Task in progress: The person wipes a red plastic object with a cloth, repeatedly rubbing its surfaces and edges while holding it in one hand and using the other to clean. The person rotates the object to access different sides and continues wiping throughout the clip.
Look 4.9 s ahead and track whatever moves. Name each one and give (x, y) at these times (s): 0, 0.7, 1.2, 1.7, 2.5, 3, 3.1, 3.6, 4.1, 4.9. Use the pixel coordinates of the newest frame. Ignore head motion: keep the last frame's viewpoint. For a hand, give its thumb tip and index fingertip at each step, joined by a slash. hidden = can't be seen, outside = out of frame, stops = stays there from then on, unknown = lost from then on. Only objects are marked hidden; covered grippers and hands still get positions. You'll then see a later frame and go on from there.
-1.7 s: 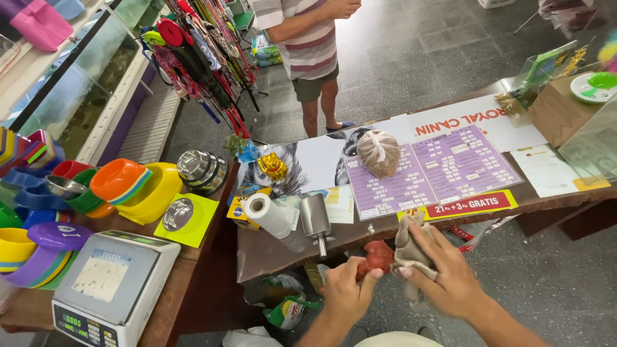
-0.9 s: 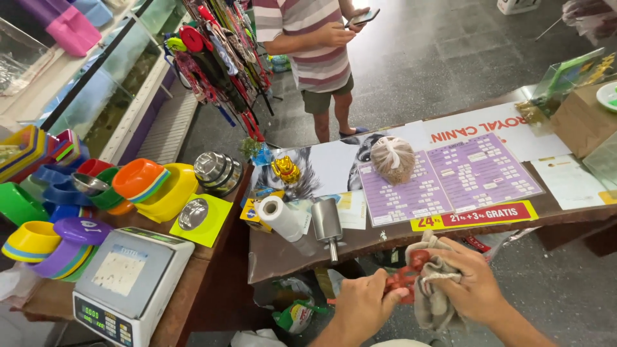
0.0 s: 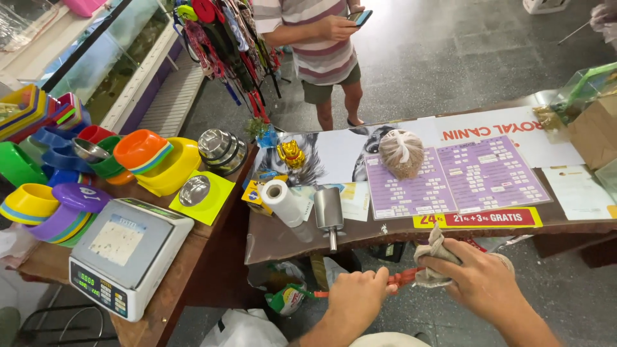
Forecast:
red plastic ornamental bracket: (395, 280) (396, 272) (407, 275) (413, 274) (433, 279) (421, 290) (411, 298) (386, 277) (380, 293) (400, 298)
beige cleaning cloth: (434, 260) (428, 284) (441, 271) (444, 269) (470, 272) (453, 292) (447, 298) (414, 284) (412, 275) (427, 262)
left hand: (396, 292)/(375, 285) (400, 279)/(378, 283) (410, 285)/(386, 282) (412, 285)/(389, 284) (437, 285)/(400, 280) (419, 300)/(393, 296) (411, 304)/(384, 300) (388, 288)/(365, 288) (377, 287)/(374, 282) (401, 299)/(373, 290)
right hand: (455, 279)/(422, 261) (415, 277)/(408, 259) (435, 267)/(429, 246) (441, 260)/(435, 246) (458, 255)/(453, 257) (435, 272)/(427, 271) (427, 278)/(423, 279) (421, 256)/(418, 251) (399, 256)/(406, 228) (420, 258)/(406, 252)

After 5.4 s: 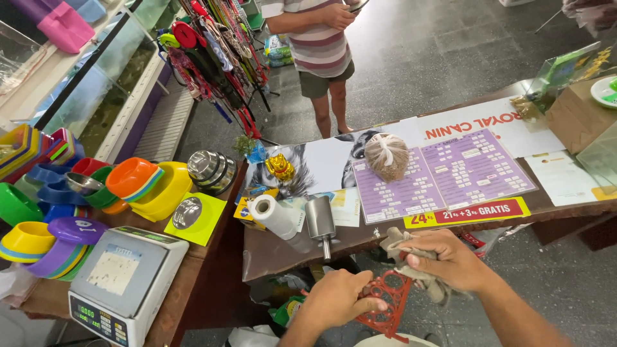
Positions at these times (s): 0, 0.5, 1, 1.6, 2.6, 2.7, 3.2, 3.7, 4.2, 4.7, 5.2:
red plastic ornamental bracket: (387, 300) (369, 265) (364, 272) (363, 294) (366, 295) (366, 294) (368, 295) (372, 288) (385, 293) (387, 315) (374, 279)
beige cleaning cloth: (415, 262) (417, 272) (385, 262) (384, 264) (389, 277) (388, 276) (394, 266) (412, 243) (434, 259) (414, 265) (410, 278)
left hand: (387, 304)/(360, 297) (357, 265)/(378, 270) (354, 250)/(364, 300) (362, 262)/(380, 292) (374, 267)/(389, 294) (373, 266)/(389, 291) (371, 262)/(382, 294) (369, 265)/(379, 296) (373, 276)/(377, 299) (384, 298)/(376, 310) (365, 272)/(359, 284)
right hand: (409, 258)/(392, 248) (456, 223)/(435, 230) (375, 283)/(370, 258) (383, 287)/(369, 276) (382, 295)/(372, 284) (379, 298)/(372, 290) (383, 286)/(374, 279) (400, 249)/(399, 243) (426, 251)/(423, 241) (412, 286)/(399, 271) (408, 288)/(394, 280)

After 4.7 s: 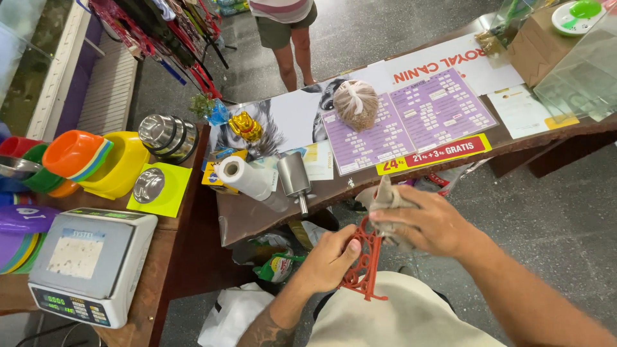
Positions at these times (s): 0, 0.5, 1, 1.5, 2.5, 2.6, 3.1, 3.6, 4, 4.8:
red plastic ornamental bracket: (364, 258) (349, 227) (338, 213) (332, 204) (310, 218) (306, 220) (296, 226) (298, 223) (296, 216) (356, 209)
beige cleaning cloth: (388, 208) (384, 221) (421, 208) (411, 226) (365, 214) (361, 214) (338, 203) (322, 218) (308, 235) (401, 229)
left hand: (360, 243)/(354, 255) (340, 222)/(336, 233) (350, 223)/(340, 221) (349, 223)/(326, 210) (323, 218)/(319, 202) (319, 220)/(317, 202) (310, 216)/(305, 199) (310, 217)/(302, 199) (304, 217)/(297, 193) (354, 222)/(359, 198)
right hand: (387, 229)/(374, 215) (383, 231)/(370, 225) (406, 214)/(409, 196) (414, 208)/(411, 198) (359, 203)/(351, 190) (356, 198)/(351, 183) (329, 197)/(330, 183) (315, 200)/(314, 191) (302, 227)/(297, 215) (397, 213)/(388, 204)

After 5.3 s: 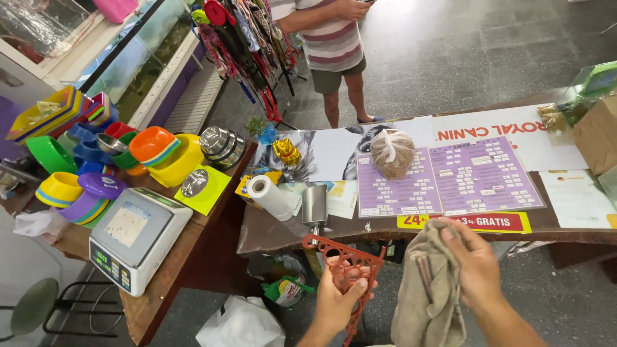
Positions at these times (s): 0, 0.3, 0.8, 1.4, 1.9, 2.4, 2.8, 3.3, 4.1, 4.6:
red plastic ornamental bracket: (352, 270) (369, 260) (379, 248) (368, 238) (382, 243) (367, 246) (376, 239) (375, 235) (385, 250) (372, 280)
beige cleaning cloth: (429, 287) (405, 279) (421, 259) (517, 236) (425, 248) (389, 279) (396, 261) (414, 276) (408, 266) (411, 321)
left hand: (363, 278)/(349, 263) (384, 268)/(373, 263) (392, 262)/(380, 249) (379, 257)/(362, 220) (381, 248)/(395, 227) (351, 240)/(380, 240) (367, 248)/(385, 238) (364, 247)/(376, 230) (392, 261)/(400, 236) (378, 288)/(378, 246)
right hand: (441, 233)/(435, 224) (396, 268)/(400, 227) (407, 257)/(406, 235) (564, 199)/(544, 182) (411, 261)/(426, 216) (379, 297)/(372, 267) (399, 279)/(382, 248) (406, 293)/(392, 248) (405, 290)/(391, 243) (394, 315)/(376, 272)

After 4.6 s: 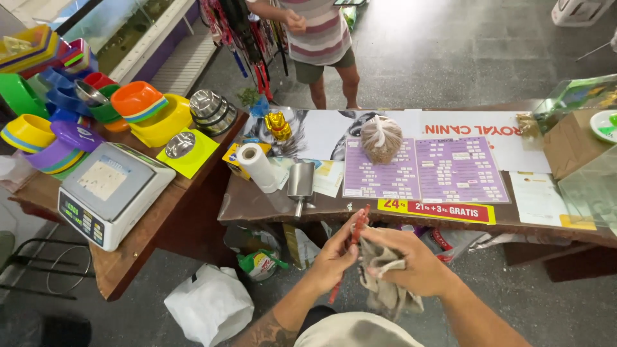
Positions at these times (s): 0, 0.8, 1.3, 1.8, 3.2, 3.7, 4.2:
red plastic ornamental bracket: (353, 241) (273, 244) (258, 230) (259, 228) (253, 217) (242, 229) (246, 223)
beige cleaning cloth: (386, 275) (294, 264) (263, 252) (267, 241) (255, 263) (260, 285) (277, 262)
left hand: (358, 247)/(361, 212) (269, 243)/(287, 231) (248, 232)/(267, 218) (250, 229)/(271, 214) (231, 218)/(260, 198) (236, 252)/(254, 207) (228, 231)/(257, 197)
right hand: (370, 270)/(359, 230) (295, 283)/(286, 243) (252, 262)/(259, 224) (266, 253)/(258, 217) (253, 276)/(241, 247) (244, 281)/(241, 266) (270, 256)/(261, 229)

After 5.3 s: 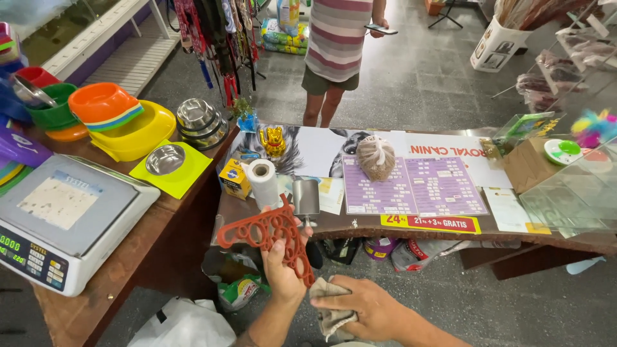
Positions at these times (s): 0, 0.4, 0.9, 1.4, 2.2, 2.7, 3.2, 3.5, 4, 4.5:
red plastic ornamental bracket: (278, 234) (286, 238) (309, 249) (314, 255) (324, 257) (338, 263) (325, 258) (326, 254) (323, 253) (324, 260)
beige cleaning cloth: (333, 308) (336, 309) (336, 290) (344, 279) (355, 281) (355, 300) (386, 270) (364, 273) (345, 285) (339, 284)
left hand: (280, 240)/(268, 210) (291, 242)/(281, 213) (307, 253)/(308, 224) (319, 262)/(322, 229) (321, 254)/(335, 234) (344, 280)/(343, 243) (293, 246)/(334, 227) (299, 247)/(337, 224) (305, 241)/(337, 229) (323, 255)/(328, 228)
right hand: (330, 316)/(311, 301) (328, 328)/(315, 307) (339, 297)/(321, 266) (343, 299)/(331, 272) (369, 298)/(338, 267) (341, 300)/(330, 276) (379, 281)/(388, 230) (356, 285)/(351, 254) (346, 299)/(332, 270) (337, 301)/(321, 277)

